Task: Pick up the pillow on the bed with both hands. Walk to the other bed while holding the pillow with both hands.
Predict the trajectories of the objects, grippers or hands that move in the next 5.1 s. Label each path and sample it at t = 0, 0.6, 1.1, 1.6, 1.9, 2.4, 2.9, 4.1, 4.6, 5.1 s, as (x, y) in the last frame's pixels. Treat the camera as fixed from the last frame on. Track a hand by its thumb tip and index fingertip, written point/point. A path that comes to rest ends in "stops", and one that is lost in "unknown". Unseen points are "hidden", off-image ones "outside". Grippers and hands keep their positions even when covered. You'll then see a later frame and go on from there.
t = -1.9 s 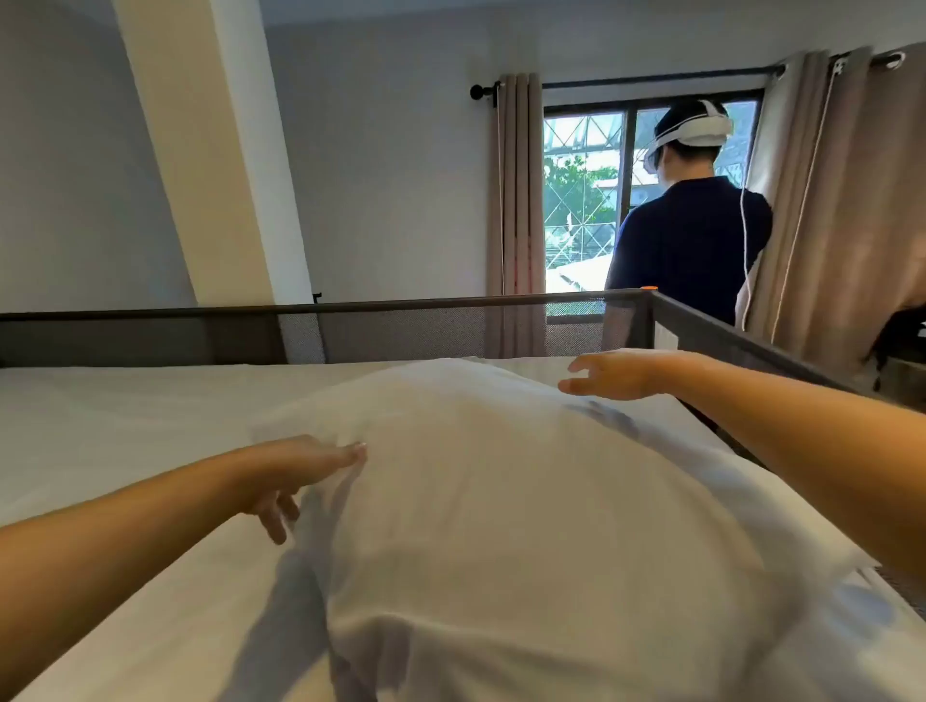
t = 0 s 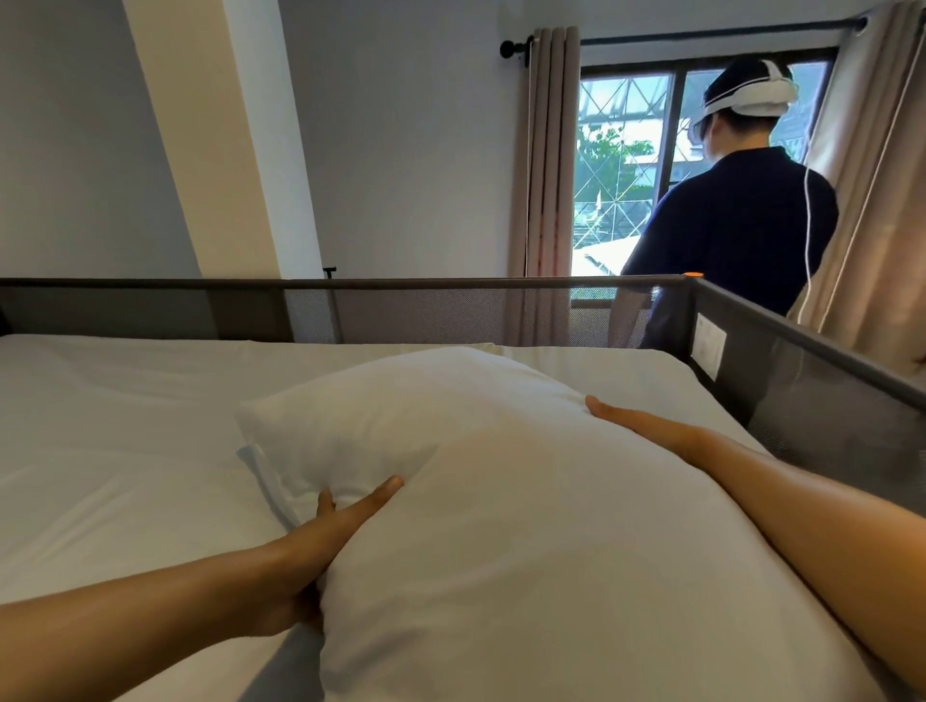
white pillow: hidden (541, 503) (456, 424) (367, 350) (152, 211) hidden hidden hidden hidden hidden

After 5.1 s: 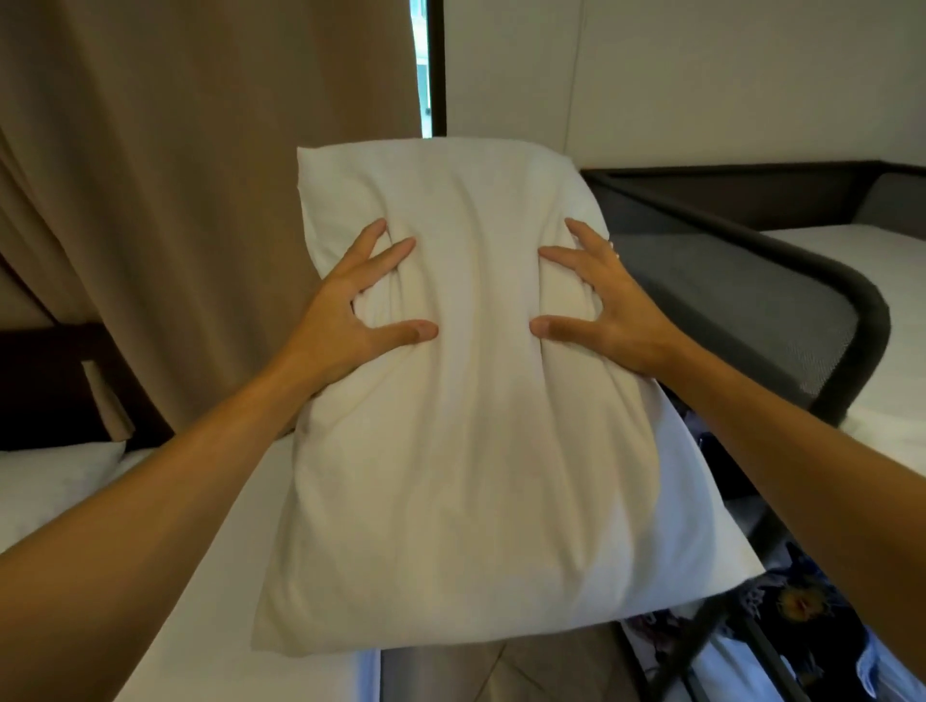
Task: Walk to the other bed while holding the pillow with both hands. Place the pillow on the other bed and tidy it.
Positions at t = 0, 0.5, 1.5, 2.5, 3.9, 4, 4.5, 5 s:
white pillow: (485, 405) (490, 345) (655, 167) (738, 179) (745, 216) (742, 220) (739, 223) (732, 218)
left hand: (432, 327)/(412, 239) (452, 274)/(439, 204) (628, 64)/outside (737, 77)/(758, 66) (773, 147)/(806, 140) (769, 157)/(802, 152) (753, 171)/(783, 171) (744, 166)/(776, 165)
right hand: (535, 322)/(543, 246) (535, 276)/(545, 216) (720, 56)/outside (815, 67)/(821, 75) (812, 156)/(843, 155) (807, 164)/(841, 163) (793, 188)/(828, 185) (787, 180)/(820, 179)

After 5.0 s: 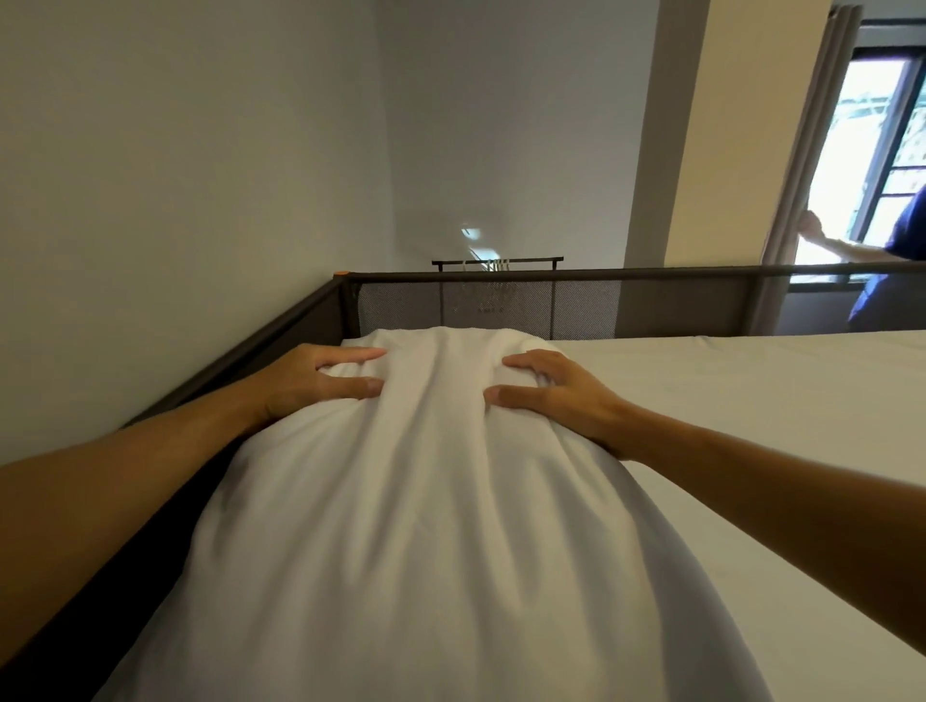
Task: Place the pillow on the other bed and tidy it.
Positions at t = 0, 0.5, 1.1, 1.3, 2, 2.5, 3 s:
white pillow: (434, 507) (402, 524) (427, 525) (418, 521) (431, 496) (426, 494) (404, 527)
left hand: (379, 391)/(393, 351) (348, 427)/(368, 389) (355, 436)/(369, 401) (356, 430)/(366, 398) (415, 359)/(413, 343) (353, 372)/(354, 357) (364, 414)/(363, 393)
right hand: (489, 389)/(499, 357) (478, 426)/(489, 392) (490, 434)/(500, 401) (501, 437)/(509, 408) (448, 358)/(458, 350) (501, 375)/(520, 377) (485, 421)/(499, 426)

